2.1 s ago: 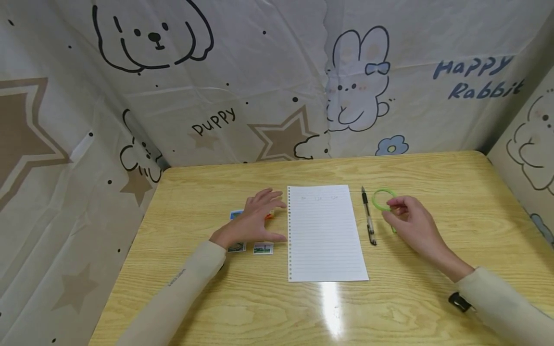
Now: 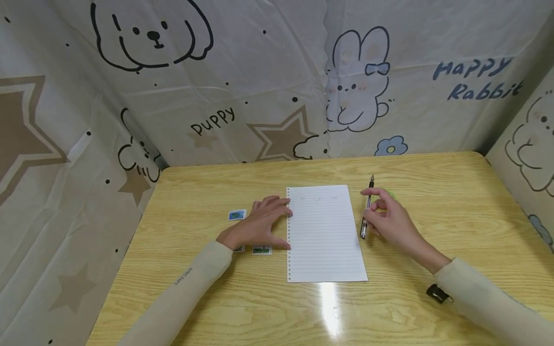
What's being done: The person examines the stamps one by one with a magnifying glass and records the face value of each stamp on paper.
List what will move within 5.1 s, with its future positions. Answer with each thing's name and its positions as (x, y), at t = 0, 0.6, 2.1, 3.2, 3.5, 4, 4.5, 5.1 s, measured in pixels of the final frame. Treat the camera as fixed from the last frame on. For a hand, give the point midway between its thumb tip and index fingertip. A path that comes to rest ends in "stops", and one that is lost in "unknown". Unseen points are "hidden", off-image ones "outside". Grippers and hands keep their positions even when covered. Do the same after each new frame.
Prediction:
black pen: (367, 208) (372, 190) (391, 203) (332, 194) (328, 195) stops
right hand: (360, 201) (368, 191) (359, 196) (311, 198) stops

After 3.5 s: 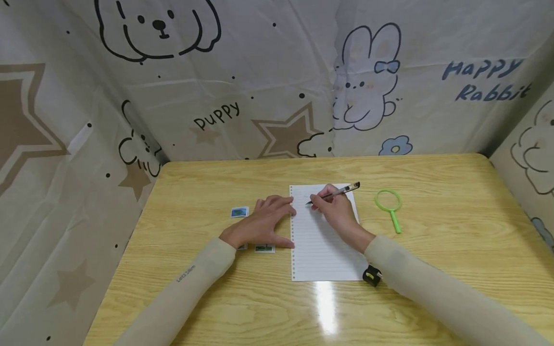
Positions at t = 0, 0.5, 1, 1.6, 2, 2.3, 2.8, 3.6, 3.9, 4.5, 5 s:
black pen: (333, 194) (332, 195) (332, 195) (332, 195) (331, 195) (335, 194) (334, 194) (340, 193) (347, 190) (349, 195) (358, 197)
right hand: (313, 197) (313, 199) (312, 199) (312, 198) (313, 199) (315, 198) (314, 198) (325, 190) (331, 189) (340, 187) (349, 190)

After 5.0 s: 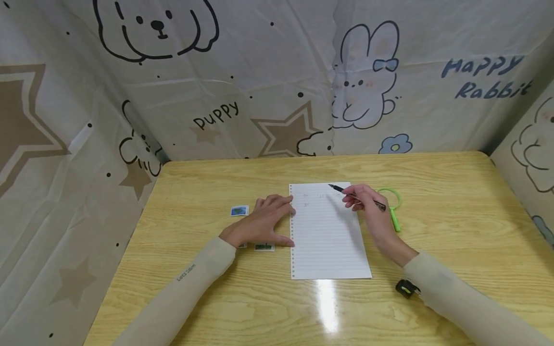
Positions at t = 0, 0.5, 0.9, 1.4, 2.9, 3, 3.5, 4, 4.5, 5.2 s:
black pen: (357, 196) (363, 198) (367, 209) (373, 210) (374, 213) (374, 214) (374, 213) (378, 215) (371, 219) (371, 219)
left hand: (294, 229) (293, 228) (294, 228) (294, 228) (294, 229) (294, 229) (294, 228) (292, 225) (280, 218) (263, 211)
right hand: (348, 189) (354, 194) (354, 207) (359, 211) (363, 219) (362, 219) (363, 218) (363, 217) (377, 210) (393, 216)

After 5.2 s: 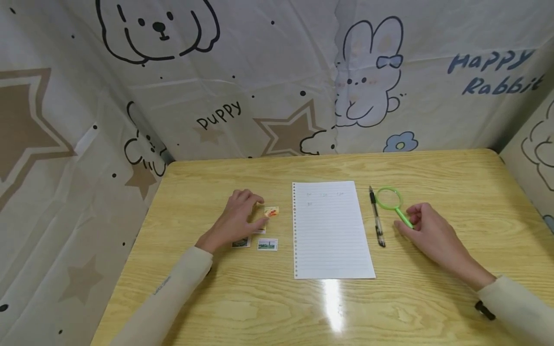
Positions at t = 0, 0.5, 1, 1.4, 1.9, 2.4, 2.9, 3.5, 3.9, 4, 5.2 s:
green magnifying glass: (395, 207) (395, 206) (395, 207) (397, 205) (383, 194) (341, 187) (310, 185) (283, 193) (270, 198) (268, 199) (256, 211)
left hand: (266, 210) (253, 208) (245, 210) (244, 209) stops
right hand: (397, 215) (399, 217) (400, 219) (404, 218) (388, 208) (351, 201) (324, 197) (296, 203) (284, 207) (282, 208) (272, 218)

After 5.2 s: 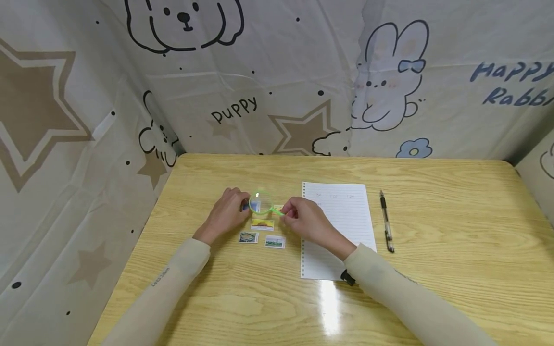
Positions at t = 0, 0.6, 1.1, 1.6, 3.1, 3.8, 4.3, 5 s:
green magnifying glass: (269, 208) (292, 196) (314, 194) (340, 195) (407, 210) (417, 217) stops
left hand: (250, 206) (253, 207) (254, 207) (254, 207) (255, 207) (260, 205) (286, 216) (306, 223)
right hand: (282, 216) (301, 209) (319, 208) (345, 211) (405, 225) (416, 231) (419, 235) (419, 229)

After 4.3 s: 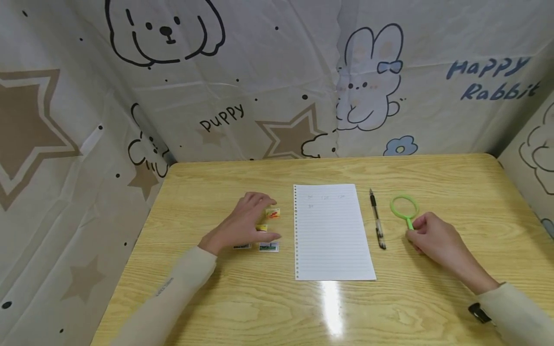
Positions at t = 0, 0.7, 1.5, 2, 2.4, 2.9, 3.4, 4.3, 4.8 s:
black pen: (377, 219) (377, 219) (377, 219) (377, 219) (377, 220) (384, 208) (378, 195) (394, 196) (366, 195)
left hand: (278, 219) (297, 225) (300, 231) stops
right hand: (408, 231) (408, 224) (377, 211) (372, 210) (372, 212) (373, 193) (375, 198) (370, 195) (343, 197)

